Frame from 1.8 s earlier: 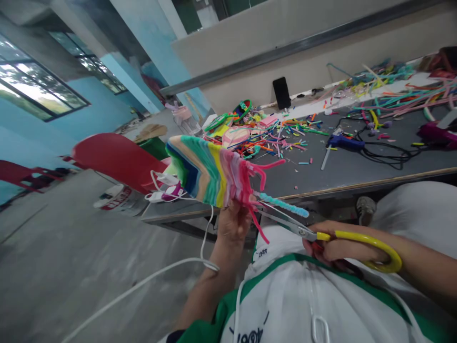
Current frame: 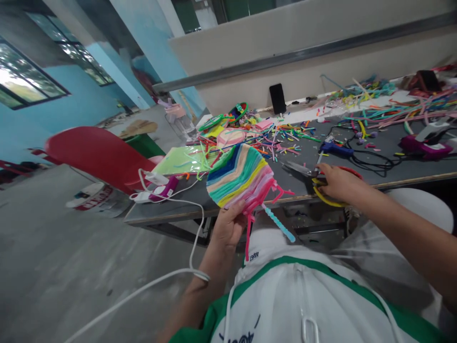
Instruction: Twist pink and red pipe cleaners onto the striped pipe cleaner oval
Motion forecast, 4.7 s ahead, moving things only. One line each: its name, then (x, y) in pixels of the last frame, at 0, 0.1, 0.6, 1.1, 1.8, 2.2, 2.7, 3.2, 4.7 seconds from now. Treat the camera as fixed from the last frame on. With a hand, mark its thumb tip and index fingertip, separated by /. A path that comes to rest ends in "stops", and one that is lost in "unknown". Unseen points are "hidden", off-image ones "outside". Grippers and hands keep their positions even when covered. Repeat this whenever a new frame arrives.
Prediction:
striped pipe cleaner oval: (241, 178) (242, 178) (247, 181) (248, 182) (254, 183) (257, 184) (267, 188) (271, 190) (273, 188)
left hand: (246, 202)/(239, 186) (248, 202)/(239, 185) (254, 207)/(246, 190) (255, 206)/(246, 188) (260, 207)/(254, 192) (262, 208)/(258, 192) (257, 200)/(261, 195) (259, 199)/(264, 198) (219, 169)/(220, 168)
right hand: (321, 187)/(318, 167) (322, 186)/(316, 168) (286, 202)/(287, 204) (288, 200)/(284, 203) (293, 201)/(290, 204) (294, 201)/(290, 195) (290, 205)/(289, 207) (285, 210)/(287, 205) (291, 213)/(290, 214)

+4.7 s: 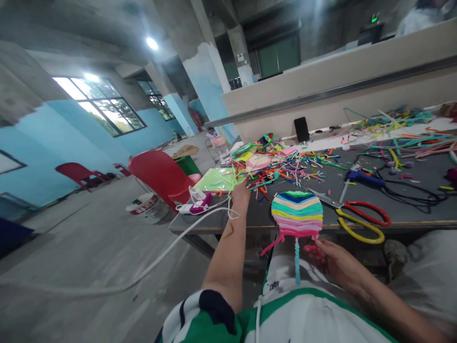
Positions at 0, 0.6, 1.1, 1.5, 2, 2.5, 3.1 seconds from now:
long red pipe cleaner: hidden (241, 191) (298, 223) (309, 268) (333, 245) (374, 248) (393, 237)
left hand: (247, 189)/(248, 189) (228, 191)/(227, 193) (254, 219)/(255, 221) (293, 258)/(294, 262) (283, 259)/(288, 262) (292, 246)/(300, 249) (288, 247)/(294, 251)
right hand: (315, 241)/(314, 242) (311, 230)/(308, 231) (344, 242)/(334, 238) (318, 281)/(309, 283) (346, 255)/(330, 253) (375, 249)/(366, 247) (403, 236)/(394, 234)

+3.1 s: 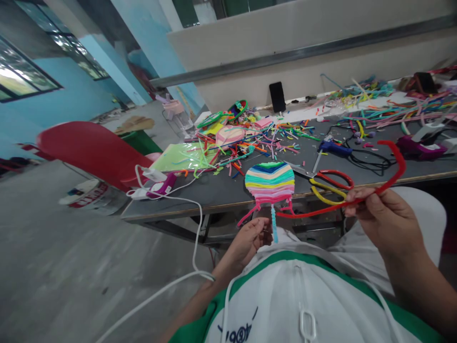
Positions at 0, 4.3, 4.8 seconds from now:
striped pipe cleaner oval: (270, 182) (279, 170) (277, 169)
long red pipe cleaner: (361, 199) (320, 193) (319, 191)
left hand: (264, 220)/(269, 223) (213, 264)/(236, 253) (246, 201)/(263, 204)
right hand: (369, 197)/(363, 196) (306, 175)/(305, 171) (302, 173)/(302, 168)

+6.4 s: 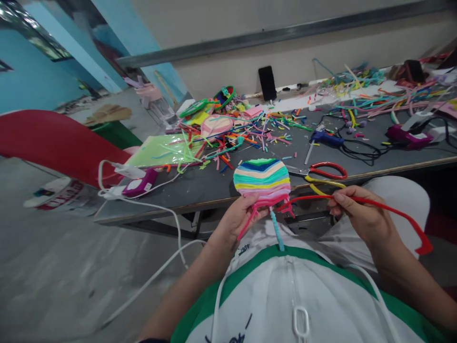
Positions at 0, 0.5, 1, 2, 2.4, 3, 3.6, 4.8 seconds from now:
striped pipe cleaner oval: (262, 181) (258, 184) (262, 173) (263, 173) (261, 173) (258, 173) (255, 172) (259, 166)
long red pipe cleaner: (363, 200) (345, 206) (324, 201) (311, 213) (309, 206) (295, 182) (295, 195) (258, 192)
left hand: (259, 195)/(263, 187) (260, 203)/(258, 190) (242, 182)/(240, 177) (256, 200)/(256, 201) (247, 195)/(249, 197) (244, 193)/(247, 194) (251, 192)/(253, 195) (240, 171)/(239, 177)
right hand: (336, 197)/(335, 197) (322, 200)/(320, 203) (307, 198)/(306, 199) (301, 209)/(300, 215) (297, 206)/(296, 207) (295, 183)/(289, 185) (259, 170)/(252, 178) (238, 186)/(238, 182)

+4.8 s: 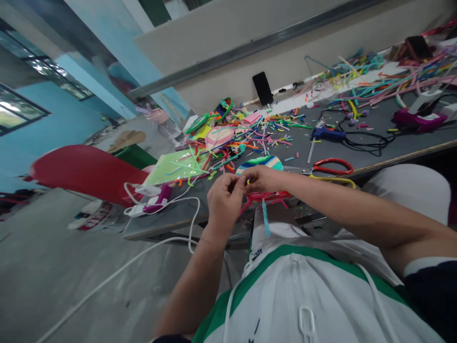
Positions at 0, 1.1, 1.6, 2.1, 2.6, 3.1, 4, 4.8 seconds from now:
striped pipe cleaner oval: (260, 171) (258, 174) (259, 173) (260, 173) (260, 176) (277, 186) (281, 188) (281, 188)
long red pipe cleaner: (261, 197) (255, 186) (262, 187) (260, 181) (260, 185) (277, 202) (285, 221) (276, 218)
left hand: (242, 179)/(241, 184) (258, 190)/(257, 193) (258, 184)/(252, 192) (255, 191)/(251, 187) (266, 201)/(266, 202) (271, 218)/(269, 223) (274, 219)/(273, 226) (275, 222)/(276, 223)
right hand: (242, 193)/(242, 189) (256, 176)/(260, 175) (264, 173)/(265, 176) (262, 193)/(264, 193) (264, 194)/(267, 194) (279, 216)/(278, 216) (278, 222)/(276, 226) (276, 220)/(278, 220)

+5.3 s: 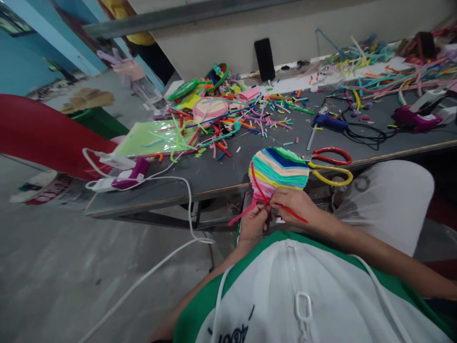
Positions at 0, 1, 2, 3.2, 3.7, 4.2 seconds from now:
striped pipe cleaner oval: (278, 172) (259, 165) (260, 160) stops
long red pipe cleaner: (270, 202) (259, 192) (265, 181) (265, 175) (274, 180) (275, 184)
left hand: (271, 206)/(268, 213) (262, 196)/(262, 202) (257, 188)/(261, 186) (273, 191)/(269, 189) (280, 187)/(275, 189) (275, 190)/(271, 192)
right hand: (276, 206)/(272, 209) (272, 199)/(267, 198) (271, 183)/(266, 186) (262, 177)/(261, 178) (270, 183)/(263, 186) (267, 181)/(258, 187)

